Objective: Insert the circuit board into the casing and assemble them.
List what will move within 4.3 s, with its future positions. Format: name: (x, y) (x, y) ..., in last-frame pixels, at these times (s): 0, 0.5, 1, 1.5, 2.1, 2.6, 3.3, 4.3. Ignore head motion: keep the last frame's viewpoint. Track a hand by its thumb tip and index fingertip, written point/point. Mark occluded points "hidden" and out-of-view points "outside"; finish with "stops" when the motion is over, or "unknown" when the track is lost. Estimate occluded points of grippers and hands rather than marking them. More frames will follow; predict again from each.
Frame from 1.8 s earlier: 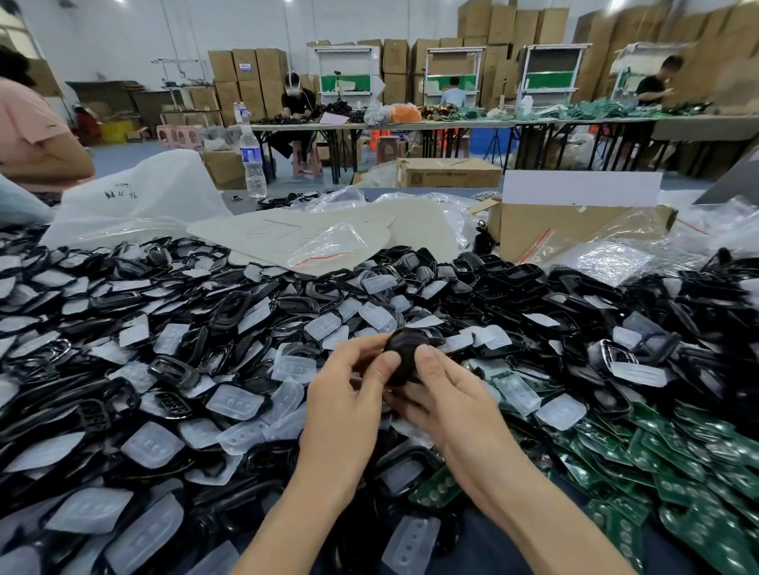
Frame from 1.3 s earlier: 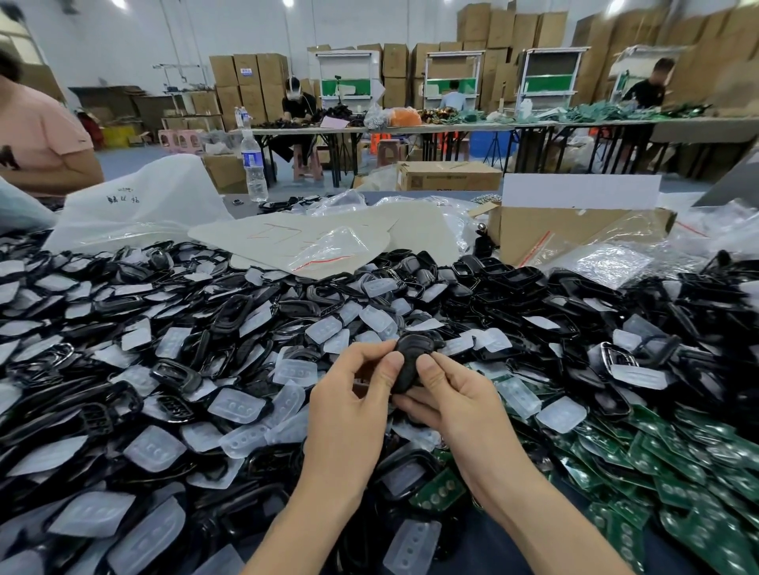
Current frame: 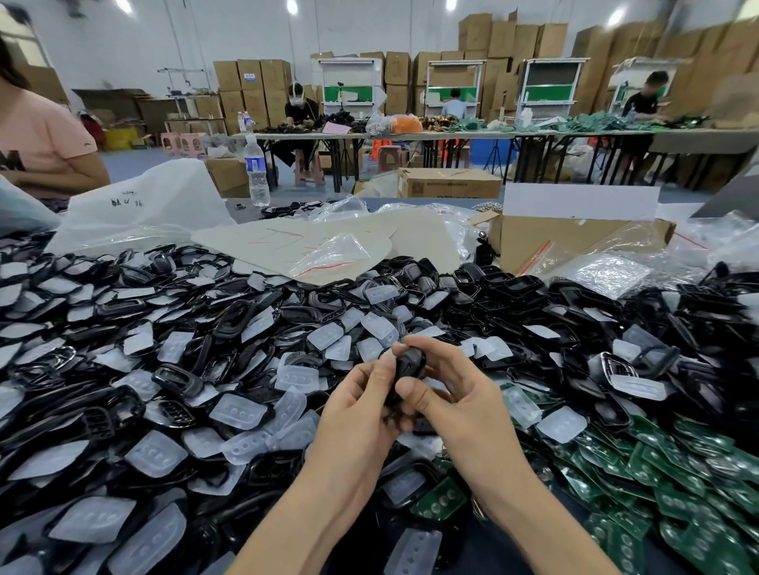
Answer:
black key fob: (407, 371) (412, 375) (416, 375) (425, 363) (430, 362) (429, 364) (434, 367) (438, 362)
left hand: (391, 359)/(412, 358) (420, 387)/(410, 372) (420, 384)/(409, 384) (405, 361)/(425, 392) (409, 365)/(431, 381) (411, 369)/(409, 385) (414, 379)/(402, 383) (416, 375)/(407, 380)
right hand: (399, 386)/(402, 343) (433, 364)/(412, 355) (431, 365)/(413, 361) (434, 354)/(421, 338) (444, 353)/(423, 331) (438, 364)/(423, 328) (422, 374)/(421, 359) (425, 361)/(417, 354)

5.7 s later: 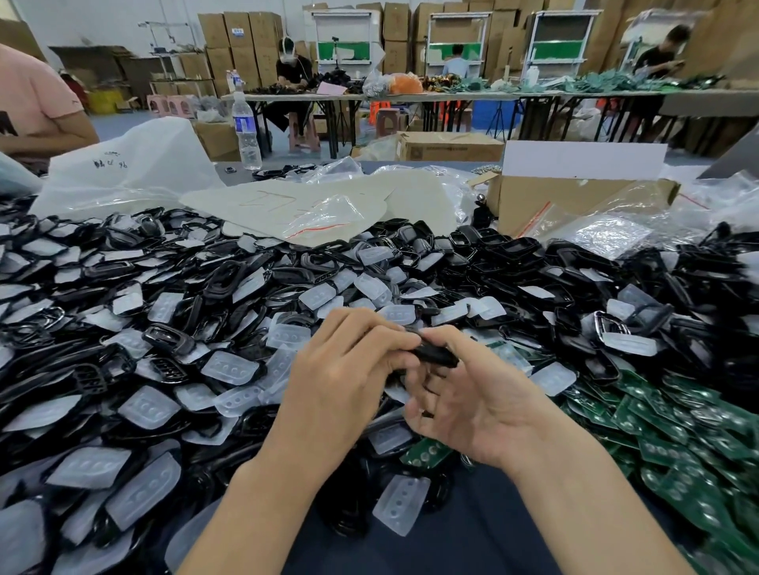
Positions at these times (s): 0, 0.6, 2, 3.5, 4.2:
black key fob: (427, 352) (407, 325) (401, 324) (404, 321) (401, 312)
left hand: (407, 333)/(405, 334) (385, 324)/(392, 320) (382, 327)/(394, 317) (394, 325)/(401, 319) (388, 324)/(397, 303)
right hand: (409, 335)/(405, 355) (425, 305)/(408, 324) (428, 307)/(389, 299) (424, 318)/(413, 302) (421, 313)/(403, 300)

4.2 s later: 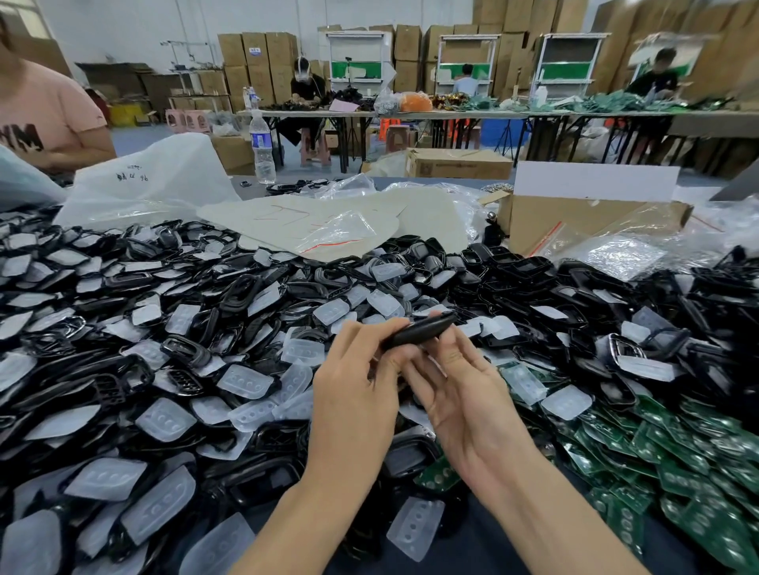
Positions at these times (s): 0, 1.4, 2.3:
black key fob: (417, 331) (410, 339) (405, 340)
left hand: (404, 343)/(414, 322) (412, 341)/(416, 330) (391, 329)/(409, 329)
right hand: (437, 333)/(419, 319) (442, 327)/(400, 317) (422, 341)/(413, 327)

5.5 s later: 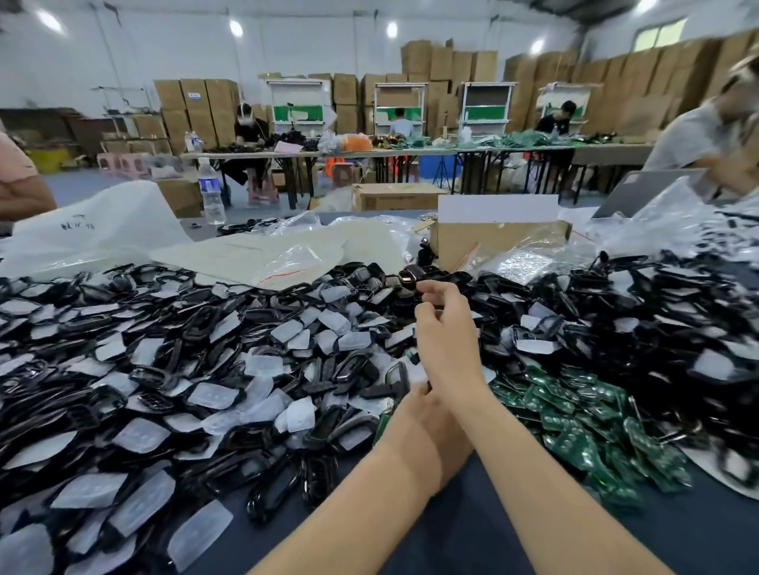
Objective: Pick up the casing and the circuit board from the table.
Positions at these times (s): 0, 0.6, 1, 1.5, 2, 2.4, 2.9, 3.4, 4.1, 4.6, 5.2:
green circuit board: hidden (455, 422) (374, 335) (357, 333) (362, 337) (362, 339) (362, 341) (361, 340) (364, 339) (369, 335) (380, 465)
black casing half: hidden hidden (448, 306) (384, 330) (368, 333) (367, 336) (365, 338) (364, 338) (363, 338) (369, 335) (378, 468)
left hand: (521, 410)/(517, 405) (452, 404)/(465, 389) (369, 342)/(366, 328) (353, 335)/(347, 321) (354, 337)/(350, 325) (353, 340)/(348, 328) (354, 340)/(349, 330) (354, 339)/(349, 329) (359, 338)/(344, 318) (363, 337)/(358, 326) (365, 449)/(358, 444)
right hand: (426, 299)/(416, 283) (483, 330)/(489, 332) (460, 321)/(447, 316) (387, 344)/(392, 323) (372, 350)/(373, 335) (372, 355)/(372, 338) (371, 355)/(372, 340) (371, 352)/(372, 340) (371, 351)/(373, 341) (375, 344)/(377, 333) (367, 324)/(352, 322)

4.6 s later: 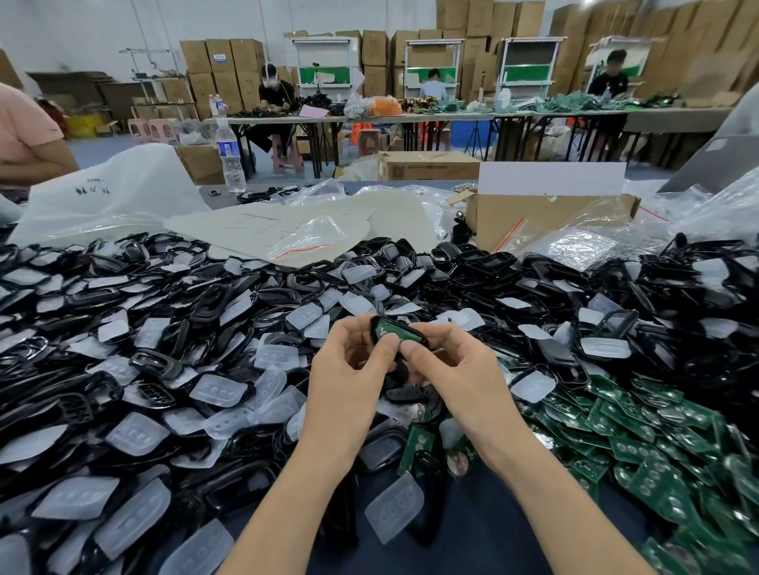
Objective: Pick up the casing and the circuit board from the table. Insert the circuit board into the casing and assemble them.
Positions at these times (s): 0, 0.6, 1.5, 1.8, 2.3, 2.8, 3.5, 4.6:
green circuit board: (398, 333) (411, 495) hidden hidden hidden hidden (401, 555) (401, 555)
black casing half: (398, 333) (407, 500) hidden hidden hidden hidden (399, 557) (399, 557)
black casing half with translucent button pad: hidden hidden hidden hidden hidden outside (372, 335) (391, 345)
left hand: (391, 334)/(385, 321) (391, 478)/(382, 472) (79, 379)/(87, 393) outside outside outside (361, 341)/(373, 320) (364, 333)/(384, 321)
right hand: (406, 344)/(407, 330) (399, 324)/(379, 320) (129, 328)/(99, 328) (23, 329)/(2, 330) (74, 303)/(50, 303) (124, 300)/(97, 299) (369, 330)/(358, 328) (395, 336)/(390, 331)

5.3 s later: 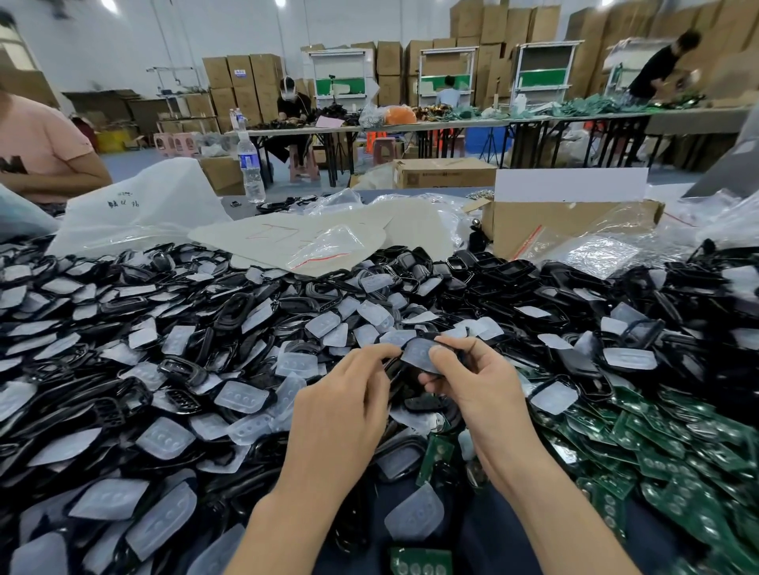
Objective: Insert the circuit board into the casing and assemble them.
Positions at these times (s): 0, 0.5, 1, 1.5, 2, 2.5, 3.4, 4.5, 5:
black casing half with translucent button pad: (425, 356) (420, 362) (413, 358) (408, 371) (400, 361) (402, 365) (394, 364) (404, 368) (410, 377)
left hand: (380, 367)/(397, 348) (375, 372)/(395, 362) (378, 352)/(389, 342) (388, 362)/(405, 359) (376, 348)/(388, 341) (399, 356)/(399, 350) (390, 350)/(396, 356) (391, 361)/(412, 352) (402, 374)/(411, 361)
right hand: (430, 349)/(429, 342) (422, 353)/(423, 350) (418, 351)/(417, 347) (397, 379)/(401, 349) (437, 343)/(422, 327) (405, 358)/(397, 350) (398, 361)/(383, 352) (408, 362)/(403, 354) (419, 363)/(408, 358)

